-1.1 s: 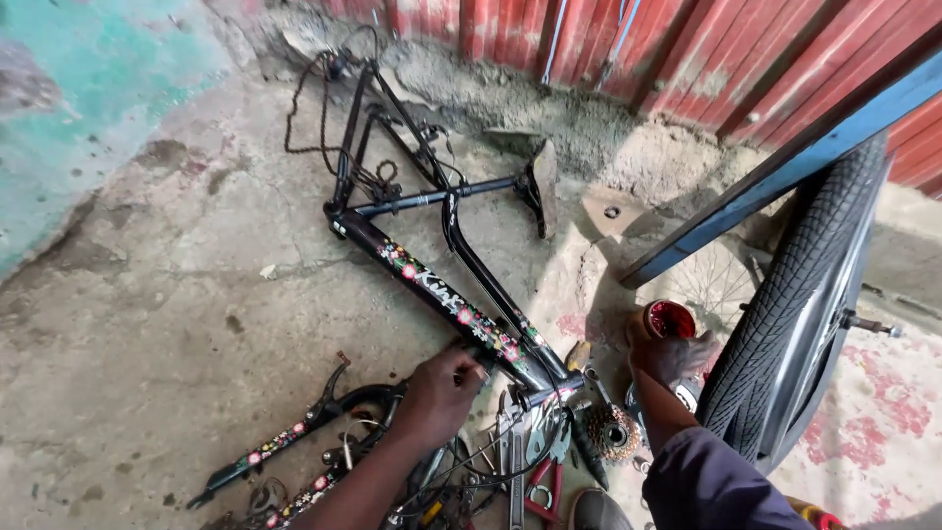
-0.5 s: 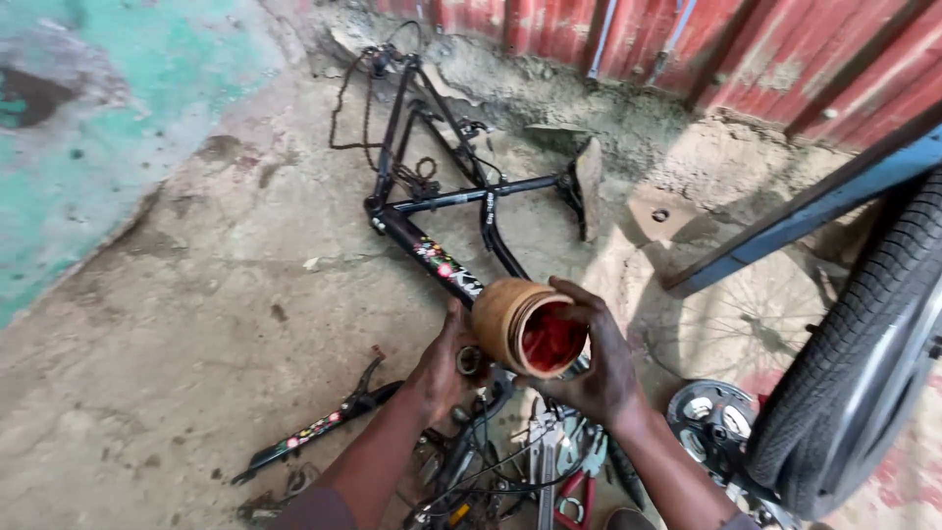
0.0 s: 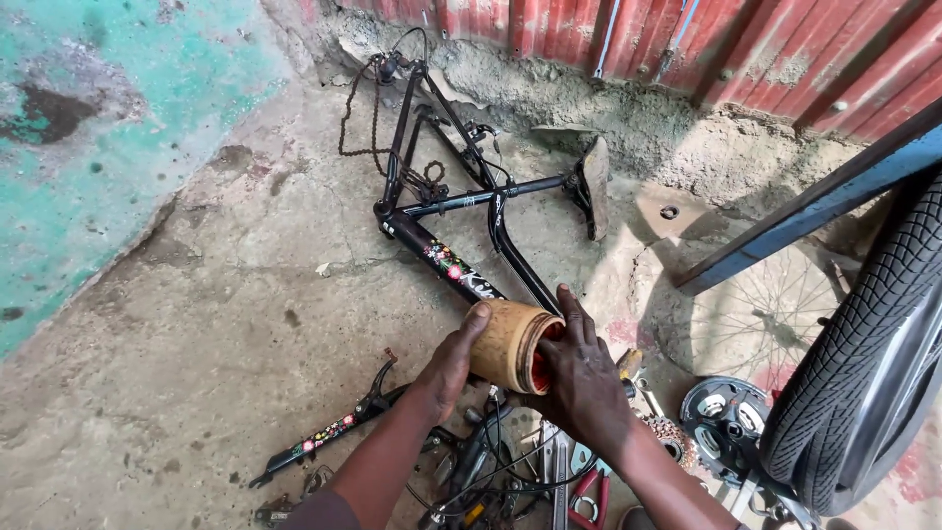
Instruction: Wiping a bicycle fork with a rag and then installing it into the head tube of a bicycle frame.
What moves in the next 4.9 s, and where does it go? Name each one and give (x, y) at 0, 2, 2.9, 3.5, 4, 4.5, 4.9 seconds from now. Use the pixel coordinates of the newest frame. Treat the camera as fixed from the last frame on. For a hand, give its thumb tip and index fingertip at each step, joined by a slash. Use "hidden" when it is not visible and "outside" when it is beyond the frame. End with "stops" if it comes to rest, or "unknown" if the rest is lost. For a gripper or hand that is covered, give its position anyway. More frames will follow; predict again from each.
tan jar of red grease: (518, 347) (688, 329) (706, 338) stops
black floral bicycle fork: (361, 442) (361, 442) (386, 432) (350, 445) outside outside outside
left hand: (479, 310)/(492, 317) (449, 340)/(461, 342) (408, 440)/(395, 452) (360, 446)/(356, 442) (359, 510)/(362, 520) outside outside
right hand: (515, 391)/(532, 336) (635, 334)/(668, 329) (546, 363)/(567, 340) (596, 365)/(606, 294) (607, 342)/(681, 330) (496, 388)/(486, 391) (474, 433)/(406, 435)

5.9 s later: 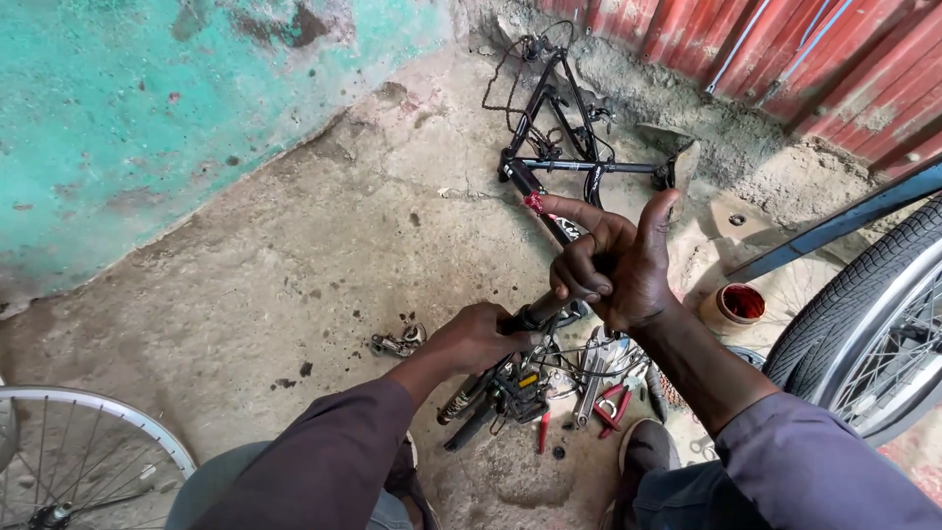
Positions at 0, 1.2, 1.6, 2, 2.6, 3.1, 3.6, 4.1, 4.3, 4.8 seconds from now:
black floral bicycle fork: (486, 339) (486, 318) (491, 323) (475, 315) (428, 314) (433, 311) (446, 312) (448, 310) stops
left hand: (528, 335)/(517, 356) (519, 325)/(507, 310) (518, 340)/(511, 322) (483, 310)/(476, 311) (449, 323)/(447, 325) (472, 318)/(471, 321) (475, 316)/(474, 320) (478, 316)/(476, 320) (476, 315)/(474, 320) (484, 309)/(482, 313)
right hand: (685, 197)/(535, 201) (610, 182)/(567, 207) (560, 231)/(558, 233) (543, 281)/(567, 246) (630, 259)/(609, 233) (609, 329)/(610, 318) (589, 350)/(614, 333) (589, 352)/(610, 357) (583, 347)/(613, 338) (576, 345)/(605, 345)

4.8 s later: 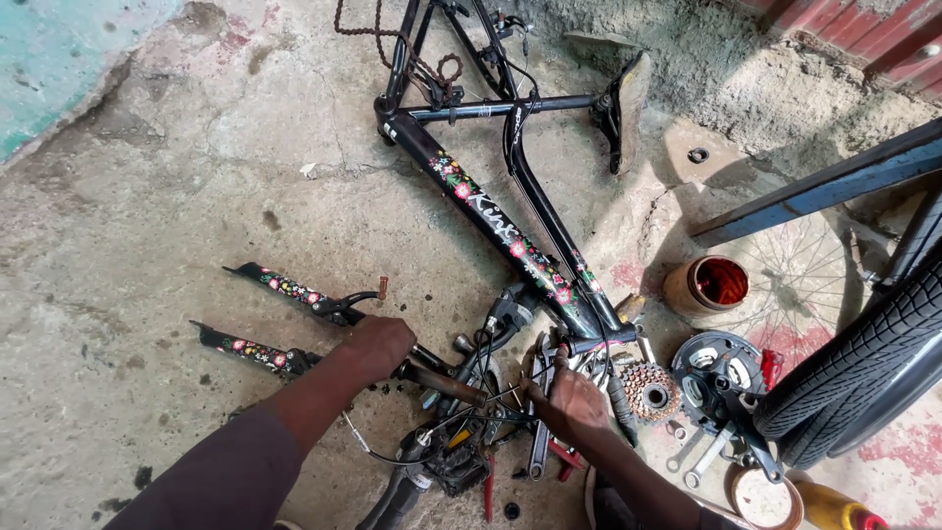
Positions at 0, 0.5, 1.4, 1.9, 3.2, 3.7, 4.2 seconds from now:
left hand: (393, 350)/(393, 356) (415, 362)/(435, 346) (481, 382)/(487, 368) (481, 386)/(486, 369) (476, 376)/(481, 370) (477, 381)/(482, 374) (473, 382)/(478, 379)
right hand: (522, 385)/(560, 365) (521, 365)/(534, 353) (531, 358)/(558, 349) (528, 365)/(564, 337) (599, 316)/(572, 311) (615, 344)/(605, 331) (600, 370)/(588, 345)

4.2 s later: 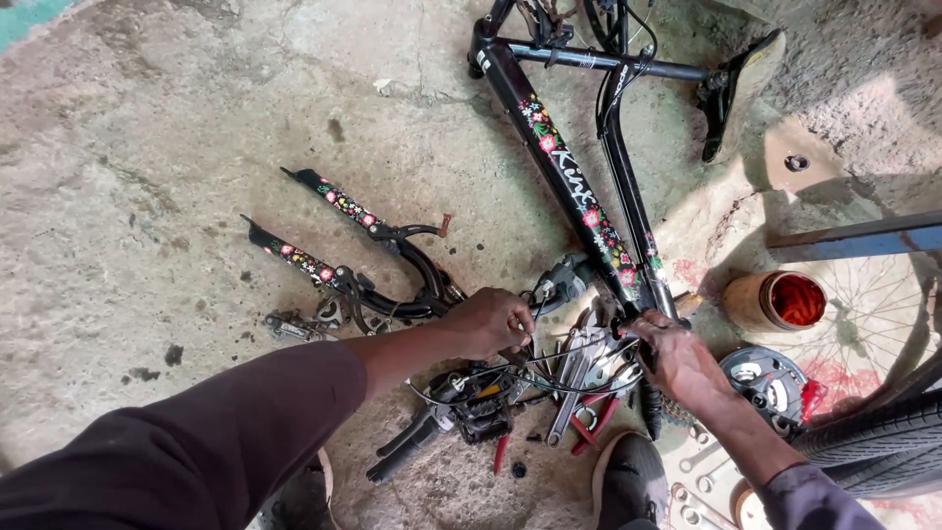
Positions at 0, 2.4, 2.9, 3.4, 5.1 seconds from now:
tan jar of red grease: (776, 302) (776, 302) (776, 302) (776, 302) (754, 305)
left hand: (522, 337)/(527, 336) (537, 332)/(542, 333) (537, 335)/(541, 336) (536, 337)/(540, 336) (621, 328)/(639, 354)
right hand: (638, 356)/(631, 329) (660, 306)/(631, 300) (692, 312)/(678, 315) (644, 328)/(644, 329) (719, 320)/(810, 317)

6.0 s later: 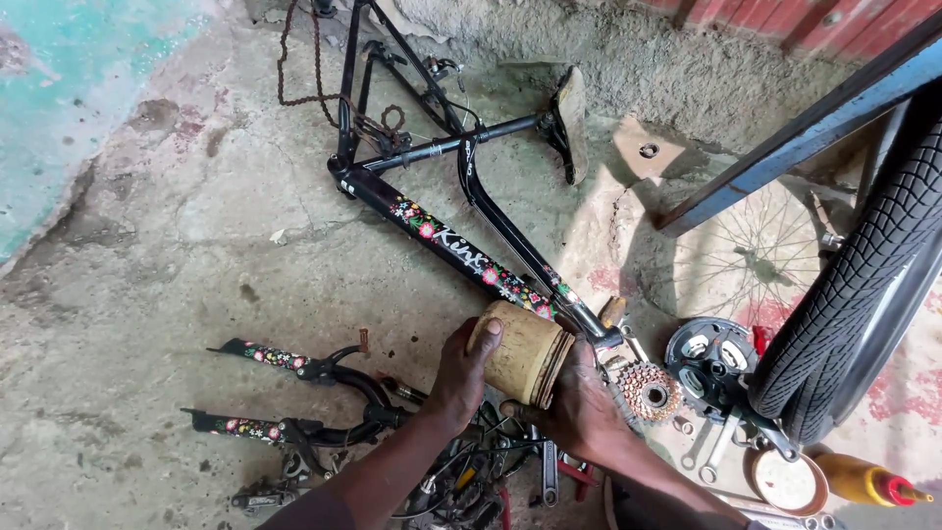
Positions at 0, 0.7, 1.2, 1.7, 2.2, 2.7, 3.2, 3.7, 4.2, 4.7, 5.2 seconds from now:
tan jar of red grease: (521, 353) (505, 345) (496, 348) (492, 346) (559, 335) (678, 276) stops
small metal bearing ring: hidden hidden hidden hidden (505, 373) (503, 379) (510, 383) (531, 374) (544, 361) (526, 351) (549, 367)
left hand: (492, 328)/(507, 326) (463, 327)/(491, 313) (451, 330)/(480, 313) (449, 328)/(475, 310) (485, 343)/(520, 332) (505, 394)/(514, 366) (508, 383)/(515, 369) (530, 369)/(528, 358) (538, 361)/(537, 353) (525, 351)/(525, 341) (548, 368)/(542, 354)
right hand: (510, 416)/(547, 327) (532, 396)/(546, 348) (505, 428)/(521, 404) (510, 433)/(527, 405) (547, 372)/(623, 310) (653, 292)/(648, 276) (632, 305)/(681, 312) (604, 325)/(654, 305) (556, 368)/(586, 323) (563, 362)/(587, 319) (553, 375)/(574, 330)

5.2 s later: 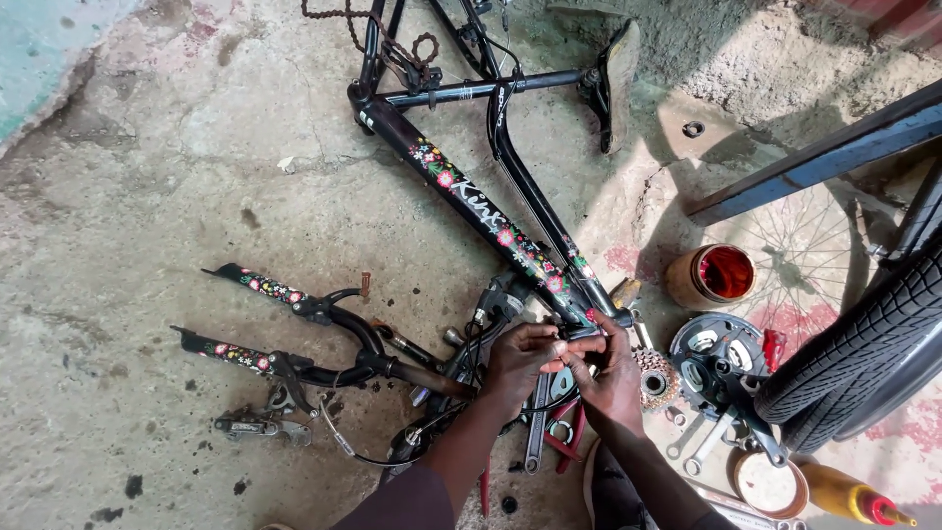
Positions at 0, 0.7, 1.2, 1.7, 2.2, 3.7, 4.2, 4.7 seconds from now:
left hand: (559, 348)/(554, 332) (561, 349)/(543, 327) (565, 348)/(545, 328) (565, 349)/(552, 335) (564, 351)/(567, 337) (468, 355)/(467, 346) (454, 361)/(448, 347) (449, 363)/(445, 352)
right hand: (564, 357)/(595, 314) (594, 337)/(628, 309) (593, 337)/(624, 312) (595, 337)/(623, 313) (597, 337)/(622, 312) (557, 353)/(548, 335) (556, 335)/(547, 310) (569, 357)/(559, 331)

